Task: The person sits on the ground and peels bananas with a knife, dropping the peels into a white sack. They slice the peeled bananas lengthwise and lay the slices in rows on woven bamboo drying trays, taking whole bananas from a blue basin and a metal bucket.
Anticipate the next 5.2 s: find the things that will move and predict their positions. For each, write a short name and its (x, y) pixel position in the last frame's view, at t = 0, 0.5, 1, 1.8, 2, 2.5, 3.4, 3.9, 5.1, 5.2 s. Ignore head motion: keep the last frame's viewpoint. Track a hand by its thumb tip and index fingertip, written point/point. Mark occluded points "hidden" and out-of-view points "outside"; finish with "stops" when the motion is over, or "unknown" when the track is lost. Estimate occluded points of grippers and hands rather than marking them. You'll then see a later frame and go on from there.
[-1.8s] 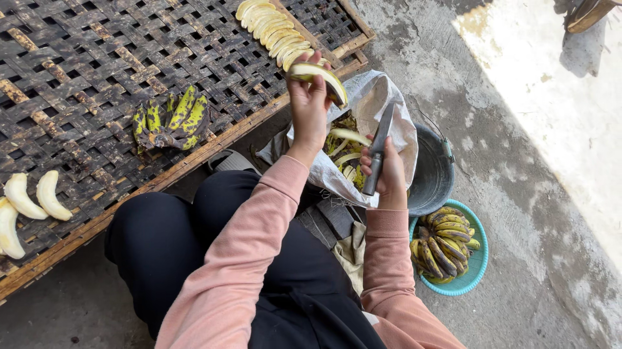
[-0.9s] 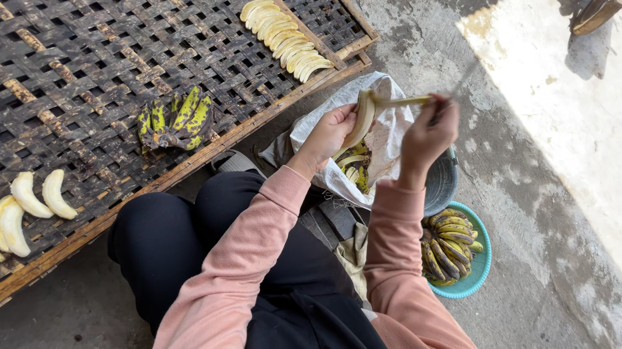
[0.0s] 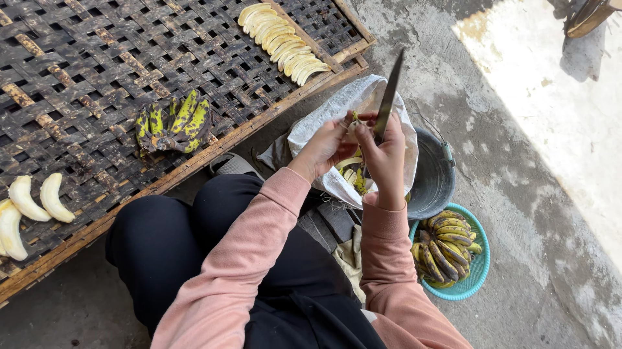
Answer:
kitchen knife: (387, 105) (399, 99) (353, 131) (313, 142) (318, 133) (297, 85) (363, 120) (381, 135) (385, 101) (391, 115)
banana: (352, 126) (343, 117) (307, 111) (301, 110) (308, 114) (311, 113) outside outside hidden hidden
banana: (185, 111) (185, 111) (185, 111) (185, 111) (185, 111) (185, 111) (185, 111) (193, 100) (371, 117) (368, 116)
left hand: (352, 110)/(360, 124) (360, 138)/(352, 95) (286, 79)/(307, 76) (272, 80)/(292, 77) (284, 84)/(306, 86) (299, 78)/(319, 76) (154, 100)/(124, 88) (209, 99)/(189, 90) (365, 123)/(369, 103) (361, 119)/(372, 102)
right hand: (363, 125)/(362, 121) (378, 118)/(375, 118) (361, 153)/(361, 128) (322, 155)/(318, 128) (322, 145)/(319, 120) (320, 127)/(317, 98) (366, 142)/(385, 117) (380, 153)/(398, 136) (383, 125)/(389, 113) (401, 124)/(381, 117)

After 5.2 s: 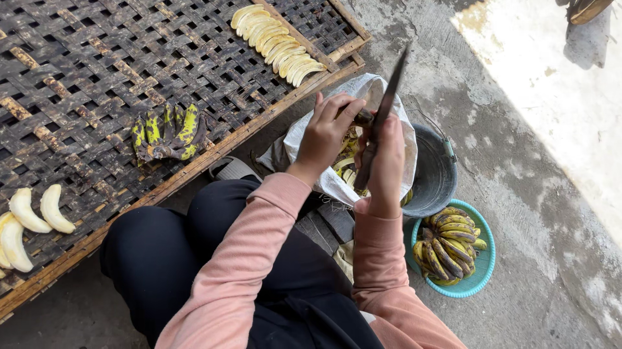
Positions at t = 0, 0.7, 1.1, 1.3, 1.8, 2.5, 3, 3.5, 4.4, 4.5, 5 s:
kitchen knife: (383, 114) (371, 129) (339, 123) (351, 115) (377, 97) (370, 97) (385, 92) (365, 98) (382, 108) (384, 109) (394, 115)
banana: (360, 116) (325, 97) (336, 94) (345, 128) (350, 103) (348, 101) (341, 115) (330, 116) (334, 92) (339, 93) (359, 108)
left hand: (354, 119)/(363, 101) (326, 91)/(332, 94) (337, 102)/(346, 98) (342, 120)/(358, 119) (347, 111)/(350, 104) (343, 110)/(344, 103) (336, 106)/(344, 101) (330, 105)/(335, 97) (344, 107)/(333, 86) (350, 111)/(337, 89) (362, 119)/(355, 100)
right hand: (392, 123)/(373, 116) (374, 146)/(386, 122) (351, 147)/(352, 119) (398, 116)/(400, 92) (357, 117)/(366, 100) (357, 106)/(358, 100) (364, 102)/(355, 104) (347, 118)/(342, 117) (372, 126)/(391, 112) (370, 125)/(393, 119) (378, 128)/(393, 105)

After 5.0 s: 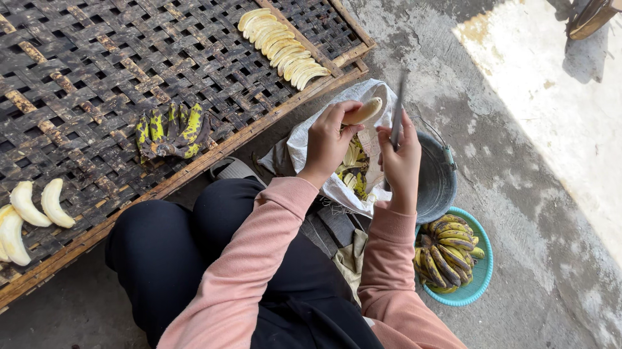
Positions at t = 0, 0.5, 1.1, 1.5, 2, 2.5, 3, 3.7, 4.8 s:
kitchen knife: (397, 121) (401, 114) (312, 152) (310, 146) (299, 108) (289, 69) (329, 103) (367, 136) (376, 128)
banana: (363, 112) (367, 118) (297, 114) (291, 109) (304, 116) (300, 99) (63, 137) (7, 214) (7, 214)
banana: (192, 123) (192, 123) (192, 123) (192, 123) (192, 123) (192, 123) (192, 123) (193, 112) (361, 114)
left hand: (365, 123)/(359, 105) (346, 128)/(343, 97) (268, 80)/(289, 68) (267, 71)/(290, 60) (287, 83)/(305, 85) (315, 84)/(319, 73) (73, 125)/(61, 103) (200, 111)/(193, 101) (367, 130)/(374, 114)
right hand: (380, 133)/(396, 112) (364, 129)/(378, 117) (321, 168)/(320, 137) (317, 160)/(315, 132) (316, 140)/(315, 114) (319, 118)/(317, 81) (334, 129)/(347, 95) (369, 159)/(386, 134) (379, 155)/(393, 127)

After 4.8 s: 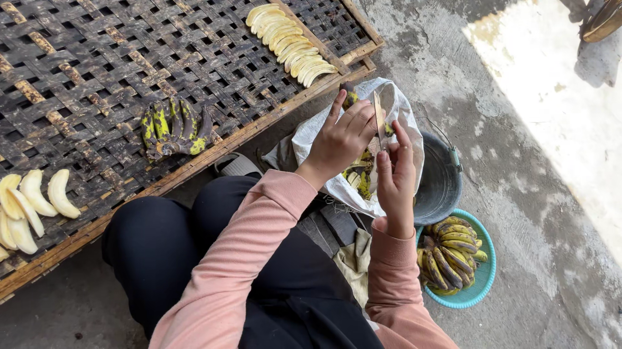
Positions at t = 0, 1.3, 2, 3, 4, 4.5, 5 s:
kitchen knife: (380, 126) (366, 140) (382, 141) (373, 125) (396, 126) (389, 101) (390, 122)
banana: (364, 111) (340, 115) (346, 118) (348, 119) (322, 107) (349, 119) (328, 100)
left hand: (370, 128)/(378, 112) (328, 103)/(334, 103) (333, 98)/(354, 113) (352, 115)/(360, 104) (326, 93)/(327, 86) (355, 117)/(350, 100) (324, 94)/(325, 93)
right hand: (382, 153)/(397, 125) (342, 162)/(356, 139) (378, 152)/(392, 115) (376, 126)/(376, 110) (383, 127)/(385, 118) (367, 110)/(364, 111) (372, 133)/(382, 116)

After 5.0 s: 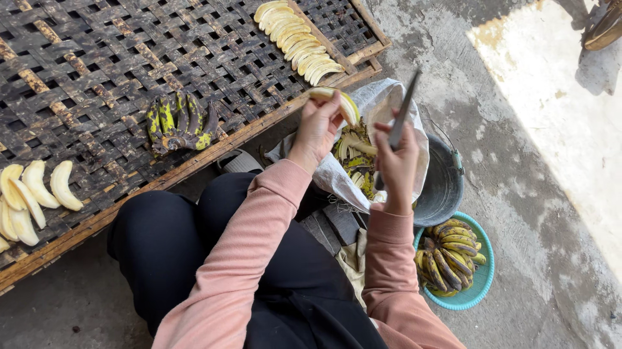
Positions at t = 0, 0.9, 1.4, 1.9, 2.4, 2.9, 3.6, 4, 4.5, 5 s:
kitchen knife: (398, 124) (421, 134) (322, 142) (319, 141) hidden hidden (359, 128) (376, 144) (386, 134) (400, 141)
banana: (337, 100) (360, 103) (305, 100) (307, 99) (323, 117) (288, 79) (2, 183) (2, 183) (2, 183) hidden
dark-skinned banana: (210, 118) (210, 118) (210, 118) (210, 118) (210, 118) (210, 118) (210, 118) (206, 108) (261, 41) (363, 118)
left hand: (333, 93)/(334, 93) (359, 115)/(353, 80) (284, 70)/(301, 65) (287, 67)/(307, 63) (307, 87)/(324, 86) (305, 69)/(305, 58) (142, 95)/(115, 80) (217, 121)/(226, 98) (260, 50)/(271, 52) (367, 128)/(380, 113)
right hand: (380, 134)/(391, 118) (404, 136)/(405, 124) (331, 161)/(329, 131) (326, 157)/(323, 129) (324, 137)/(326, 108) (311, 96)/(312, 50) (361, 151)/(380, 121) (376, 163)/(399, 139) (383, 160)/(403, 137) (404, 149)/(412, 118)

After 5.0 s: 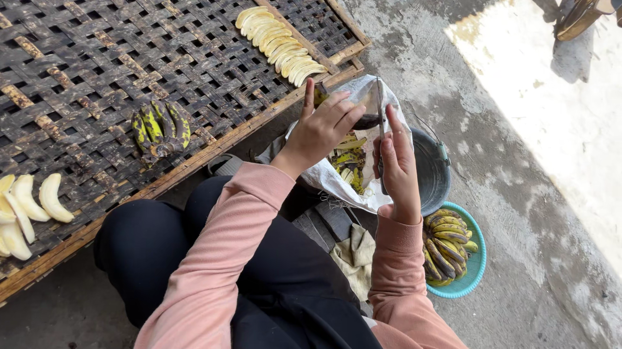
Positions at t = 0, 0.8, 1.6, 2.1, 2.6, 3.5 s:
kitchen knife: (381, 131) (370, 137) (337, 144) (392, 116) (348, 134) (378, 128)
dark-skinned banana: (345, 111) (320, 94) (341, 120) (341, 125) (346, 115) (338, 109)
left hand: (350, 122)/(361, 106) (312, 89)/(323, 78) (327, 105)/(346, 114) (333, 114)/(351, 106) (334, 114)/(348, 100) (339, 116)/(344, 105)
right hand: (385, 138)/(391, 108) (381, 129)/(358, 129) (348, 160)/(345, 125) (399, 118)/(391, 102) (358, 152)/(364, 113) (376, 128)/(379, 112)

